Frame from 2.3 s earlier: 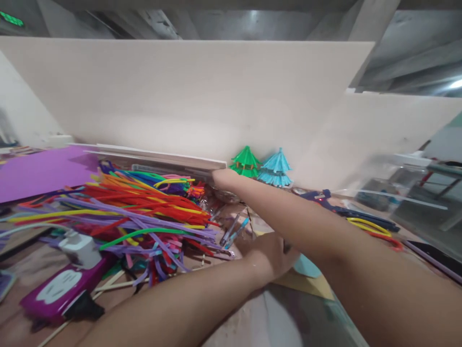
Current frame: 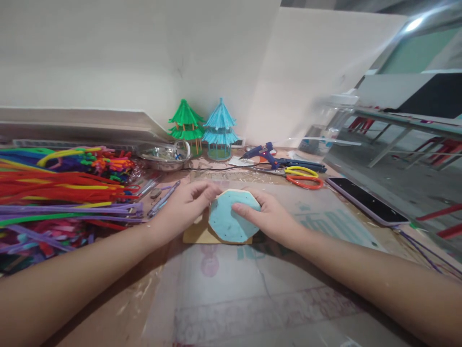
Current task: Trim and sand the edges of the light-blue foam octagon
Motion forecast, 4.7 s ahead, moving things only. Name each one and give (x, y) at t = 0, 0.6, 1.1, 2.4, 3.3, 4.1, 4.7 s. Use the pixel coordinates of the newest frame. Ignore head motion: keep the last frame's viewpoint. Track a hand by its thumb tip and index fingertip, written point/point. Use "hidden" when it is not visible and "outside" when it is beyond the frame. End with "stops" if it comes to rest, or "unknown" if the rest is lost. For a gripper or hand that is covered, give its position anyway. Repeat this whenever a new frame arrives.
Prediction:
light-blue foam octagon: (235, 216) (254, 190) (251, 201) (251, 214) (243, 200) (253, 179) (244, 191)
left hand: (222, 189)/(220, 203) (223, 197)/(219, 199) (224, 228)/(225, 213) (223, 230)/(223, 216) (223, 231)/(223, 218) (221, 206)/(223, 210) unknown
right hand: (230, 207)/(229, 202) (251, 185)/(245, 166) (253, 202)/(236, 178) (246, 216)/(241, 212) (245, 203)/(241, 202) (256, 174)/(256, 186) (245, 191)/(245, 204)

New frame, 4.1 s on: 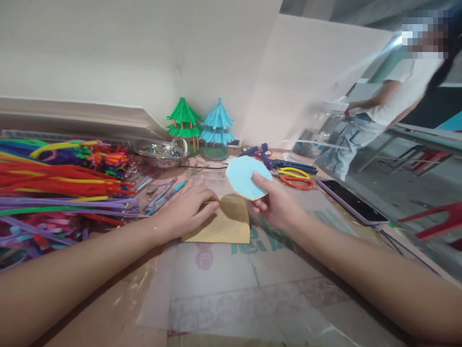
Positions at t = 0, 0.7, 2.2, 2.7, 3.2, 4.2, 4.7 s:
light-blue foam octagon: (248, 177) (239, 189) (242, 212) (238, 199) (237, 200) (245, 181) (240, 189)
right hand: (252, 173)/(250, 184) (240, 188)/(240, 201) (238, 216)/(227, 192) (237, 210)/(228, 187) (236, 211)/(225, 185) (246, 180)/(247, 188) (238, 192)/(236, 197)

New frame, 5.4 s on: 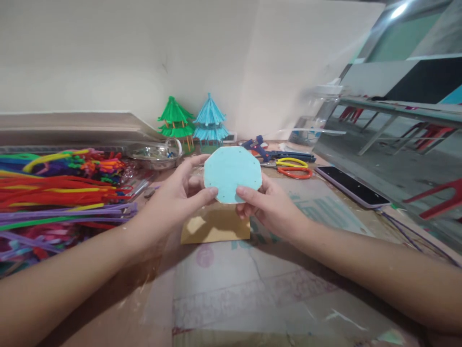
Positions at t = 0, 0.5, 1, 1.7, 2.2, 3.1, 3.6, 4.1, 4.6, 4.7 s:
light-blue foam octagon: (232, 174) (232, 174) (222, 173) (219, 171) (221, 169) (221, 170) (234, 180) (232, 182) (234, 186) (233, 187)
left hand: (220, 190)/(215, 160) (215, 178)/(222, 172) (218, 180)/(215, 166) (215, 178)/(209, 162) (217, 182)/(208, 160) (218, 183)/(209, 161) (194, 172)/(202, 175) (220, 223)/(216, 217) (220, 224)/(216, 215) (220, 224)/(217, 213)
right hand: (234, 190)/(237, 187) (231, 201)/(231, 195) (231, 195)/(232, 166) (229, 200)/(230, 171) (233, 204)/(231, 178) (232, 199)/(231, 182) (235, 184)/(233, 173) (235, 187)/(231, 182) (232, 187)/(228, 173) (230, 190)/(226, 181)

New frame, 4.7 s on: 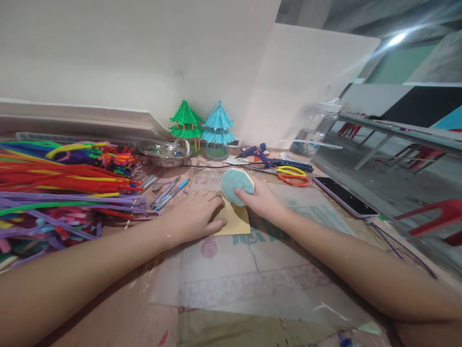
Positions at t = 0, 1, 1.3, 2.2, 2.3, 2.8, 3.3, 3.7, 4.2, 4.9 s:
light-blue foam octagon: (238, 187) (241, 195) (245, 199) (234, 184) (233, 187) (242, 177) (239, 180) (238, 182) (240, 180) (240, 173)
left hand: (224, 220)/(220, 210) (226, 220)/(220, 213) (226, 220)/(221, 213) (225, 220)/(219, 214) (225, 219)/(219, 214) (223, 213)/(222, 212) (224, 195)/(226, 197) (220, 188)/(222, 194) (221, 184)/(217, 198) (223, 188)/(222, 193)
right hand: (235, 189)/(231, 181) (240, 196)/(238, 198) (241, 196)/(240, 200) (238, 190)/(234, 188) (237, 195)/(232, 192) (236, 177)/(239, 180) (241, 180)/(242, 187) (242, 184)/(244, 197) (247, 184)/(238, 187) (240, 188)/(235, 191)

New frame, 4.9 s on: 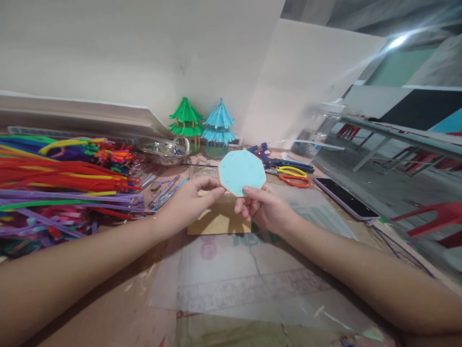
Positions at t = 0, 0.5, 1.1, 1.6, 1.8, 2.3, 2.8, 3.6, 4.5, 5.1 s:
light-blue foam octagon: (242, 173) (243, 173) (242, 177) (241, 182) (245, 180) (240, 187) (241, 193) (244, 201) (240, 185) (250, 179)
left hand: (224, 188)/(222, 194) (221, 184)/(218, 190) (213, 175)/(210, 158) (220, 184)/(210, 205) (211, 188)/(218, 190) (223, 218)/(223, 214) stops
right hand: (242, 189)/(236, 192) (238, 191)/(237, 198) (238, 194)/(239, 201) (237, 188)/(240, 197) (238, 186)/(246, 193) (236, 197)/(234, 182) (240, 200)/(231, 177) (240, 203)/(230, 174) (241, 199)/(232, 173) (244, 181)/(243, 176)

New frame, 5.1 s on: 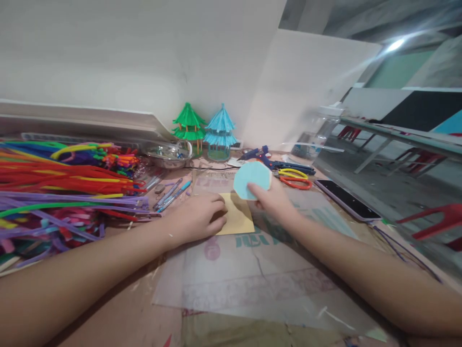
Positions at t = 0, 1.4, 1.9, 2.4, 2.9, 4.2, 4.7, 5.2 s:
light-blue foam octagon: (252, 180) (253, 177) (247, 190) (233, 211) (234, 198) (200, 151) (217, 181) (225, 189)
small metal snips: hidden hidden hidden hidden hidden hidden (272, 160) (247, 164)
right hand: (246, 183)/(244, 178) (258, 169)/(247, 167) (251, 179)/(243, 170) (240, 210)/(228, 195) (242, 195)/(235, 185) (159, 216)/(154, 223) (264, 161)/(253, 153) (256, 169)/(244, 165)

